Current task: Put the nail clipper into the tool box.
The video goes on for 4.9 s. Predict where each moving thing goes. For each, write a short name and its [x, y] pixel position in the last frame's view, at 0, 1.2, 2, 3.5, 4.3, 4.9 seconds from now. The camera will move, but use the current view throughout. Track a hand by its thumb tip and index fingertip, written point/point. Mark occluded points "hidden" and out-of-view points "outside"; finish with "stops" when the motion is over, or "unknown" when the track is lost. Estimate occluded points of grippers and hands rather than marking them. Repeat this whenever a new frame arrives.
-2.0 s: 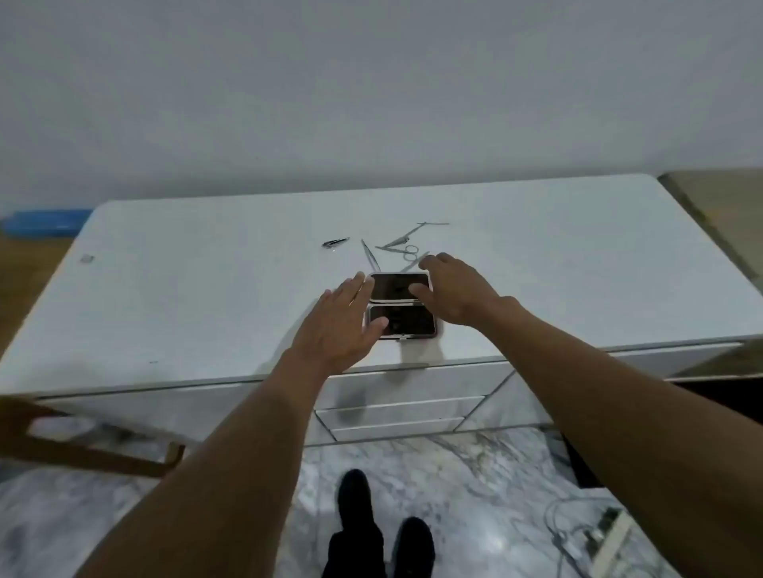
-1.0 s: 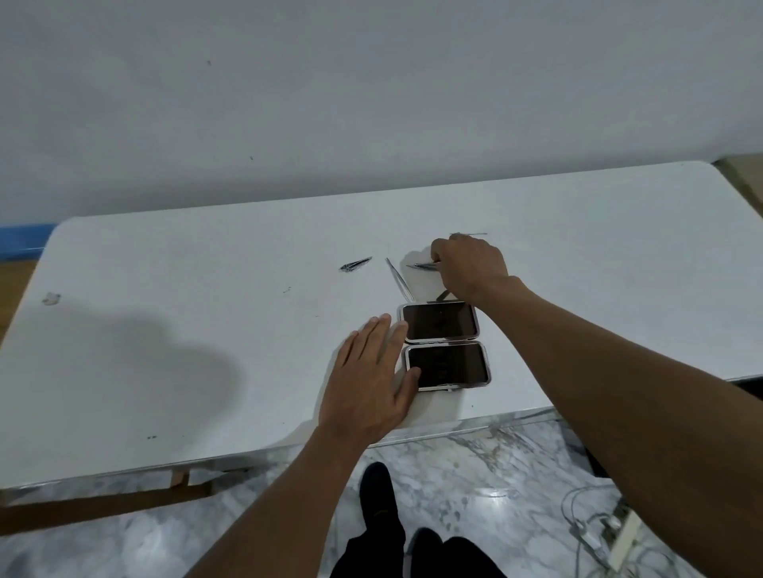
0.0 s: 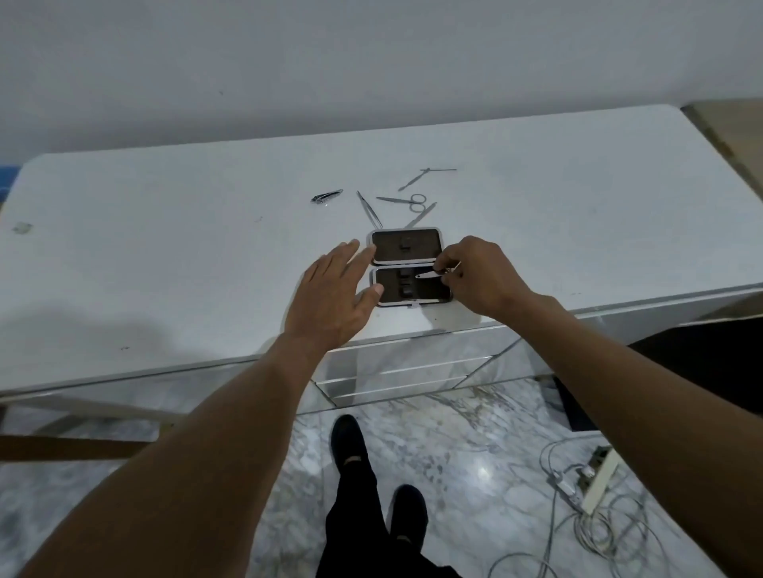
large silver nail clipper: [434, 273] [431, 284] [436, 285] [405, 293] stops
right hand: [450, 276]/[438, 270] [450, 273]/[440, 281] [446, 283]/[434, 277] [423, 291]/[417, 287] [348, 204]/[346, 206] [334, 193]/[338, 196]

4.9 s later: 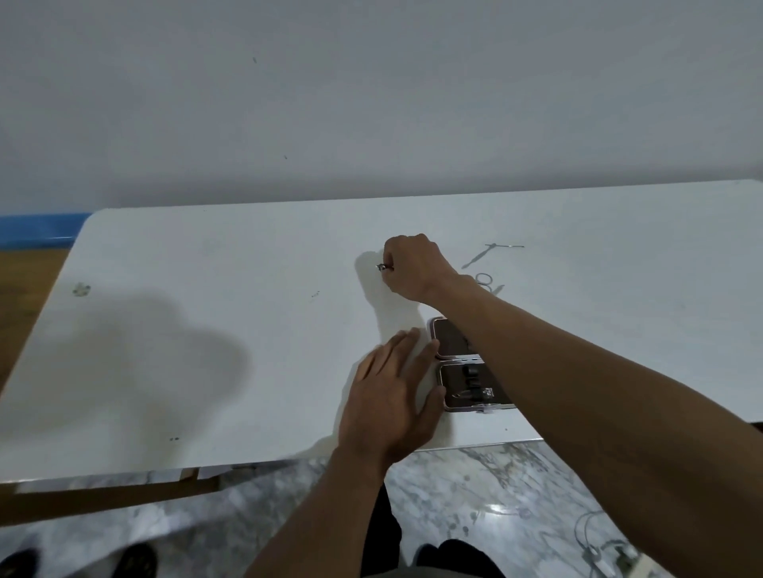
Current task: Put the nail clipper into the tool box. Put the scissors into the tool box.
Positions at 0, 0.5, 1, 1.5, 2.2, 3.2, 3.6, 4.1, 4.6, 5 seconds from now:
small slanted nail clipper: [385, 267] [459, 314] [493, 371] [502, 373] [476, 371] stops
right hand: [393, 268]/[396, 269] [457, 313]/[456, 302] [497, 373]/[511, 367] [510, 373]/[499, 372] [495, 373]/[484, 366] [507, 287]/[498, 293] [490, 279]/[489, 273] [493, 279]/[496, 278] [488, 280]/[487, 275] [502, 290]/[503, 292]

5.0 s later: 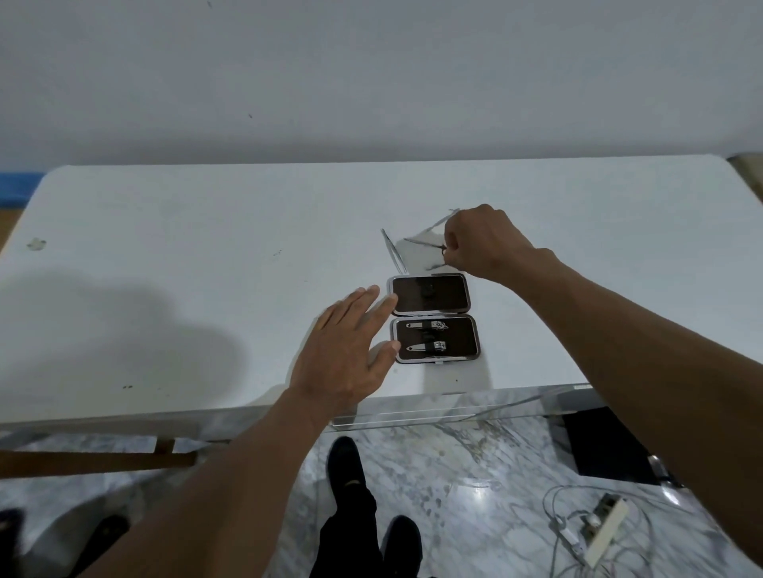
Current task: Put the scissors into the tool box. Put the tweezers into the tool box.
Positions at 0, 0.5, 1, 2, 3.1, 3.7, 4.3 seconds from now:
small metal scissors: [438, 245] [478, 336] [464, 336] [440, 335] stops
right hand: [460, 250]/[462, 252] [509, 330]/[523, 334] [491, 328]/[486, 317] [469, 333]/[472, 337] [461, 331]/[457, 335] [467, 272]/[458, 273] [396, 249]/[402, 242]

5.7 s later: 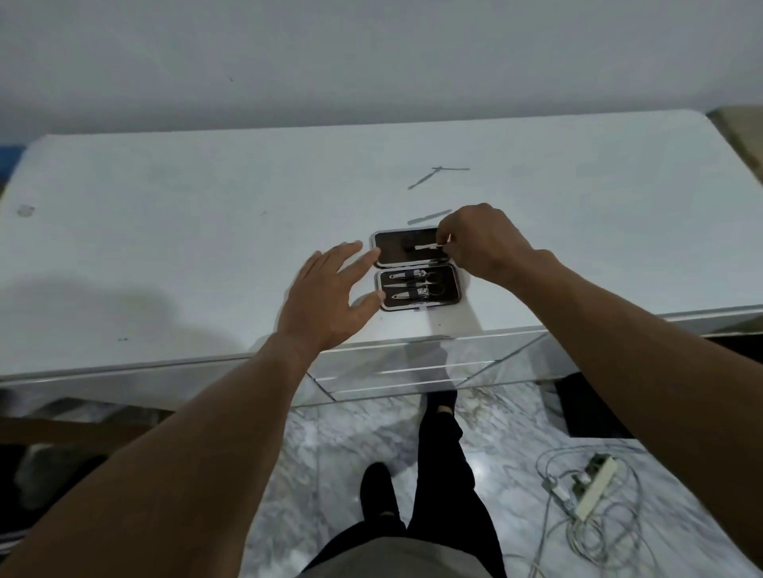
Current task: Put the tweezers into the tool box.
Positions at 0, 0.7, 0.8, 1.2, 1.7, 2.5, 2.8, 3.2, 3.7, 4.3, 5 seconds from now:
metal tweezers: [434, 245] [416, 245] [415, 246] [410, 247] stops
flat metal nail file: [429, 217] [429, 217] [429, 217] [429, 217] [429, 217] [429, 217] [429, 217] [429, 217] [438, 210] [428, 209] [432, 245]
right hand: [455, 241]/[442, 242] [439, 240]/[423, 238] [438, 239]/[428, 236] [433, 241]/[424, 242] [421, 243]/[410, 242] [436, 203]/[434, 199] [446, 190]/[437, 179] [441, 203]/[430, 203] [440, 214]/[437, 207] [435, 222]/[443, 216] [452, 237]/[437, 243]

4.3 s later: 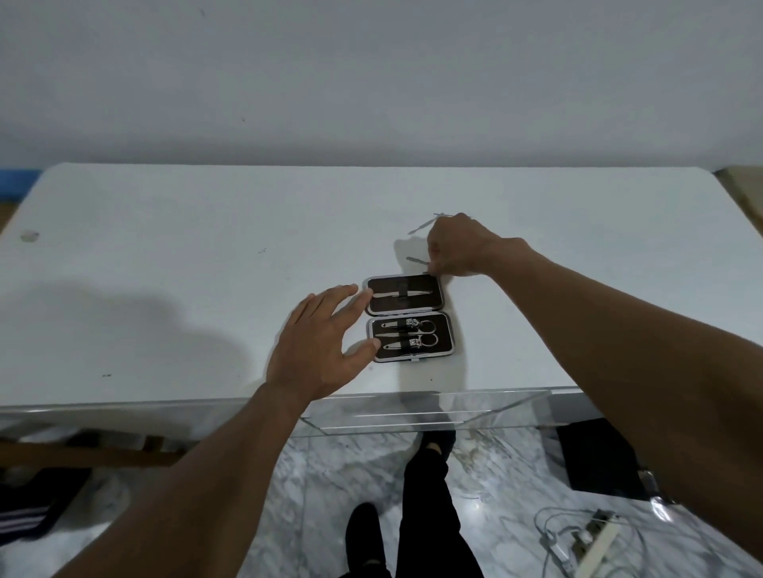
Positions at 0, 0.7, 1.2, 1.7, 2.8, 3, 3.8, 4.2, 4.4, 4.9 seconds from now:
flat metal nail file: [424, 262] [426, 299] [428, 301] [425, 302] [398, 303] stops
right hand: [433, 271]/[441, 265] [449, 289]/[433, 294] [454, 295]/[434, 296] [460, 295]/[427, 298] [423, 296]/[411, 295] [424, 296]/[411, 296] [426, 293]/[416, 295] [432, 293]/[420, 294] [431, 292]/[421, 293] [447, 237]/[434, 231]

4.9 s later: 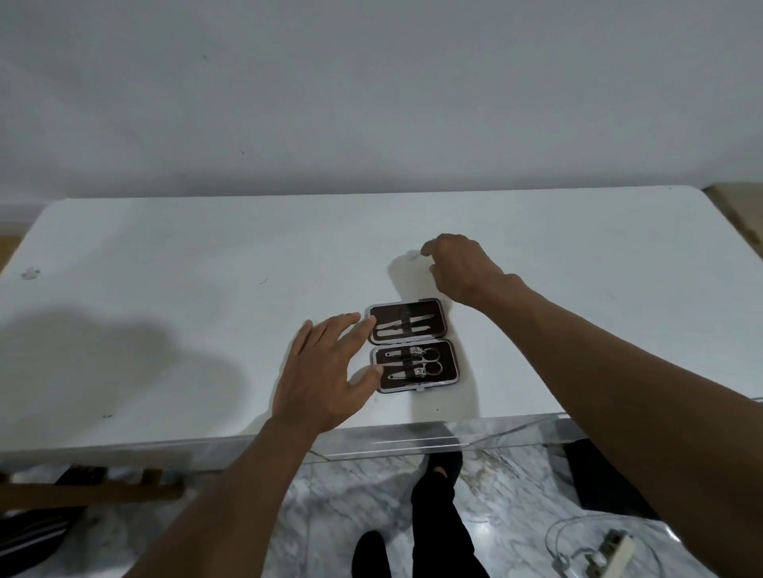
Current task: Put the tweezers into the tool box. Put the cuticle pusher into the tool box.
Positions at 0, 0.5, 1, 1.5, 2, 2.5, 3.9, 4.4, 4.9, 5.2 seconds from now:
slim metal cuticle pusher: [418, 254] [420, 268] [438, 284] [423, 283] [420, 279] [429, 275] [434, 305] [426, 307] [398, 312] [398, 311]
right hand: [447, 263]/[433, 257] [438, 261]/[427, 261] [442, 274]/[439, 269] [439, 274]/[440, 271] [434, 286]/[438, 275] [440, 275]/[431, 282] [453, 296]/[438, 298] [452, 298]/[427, 299] [427, 301]/[411, 304] [425, 303]/[412, 306]

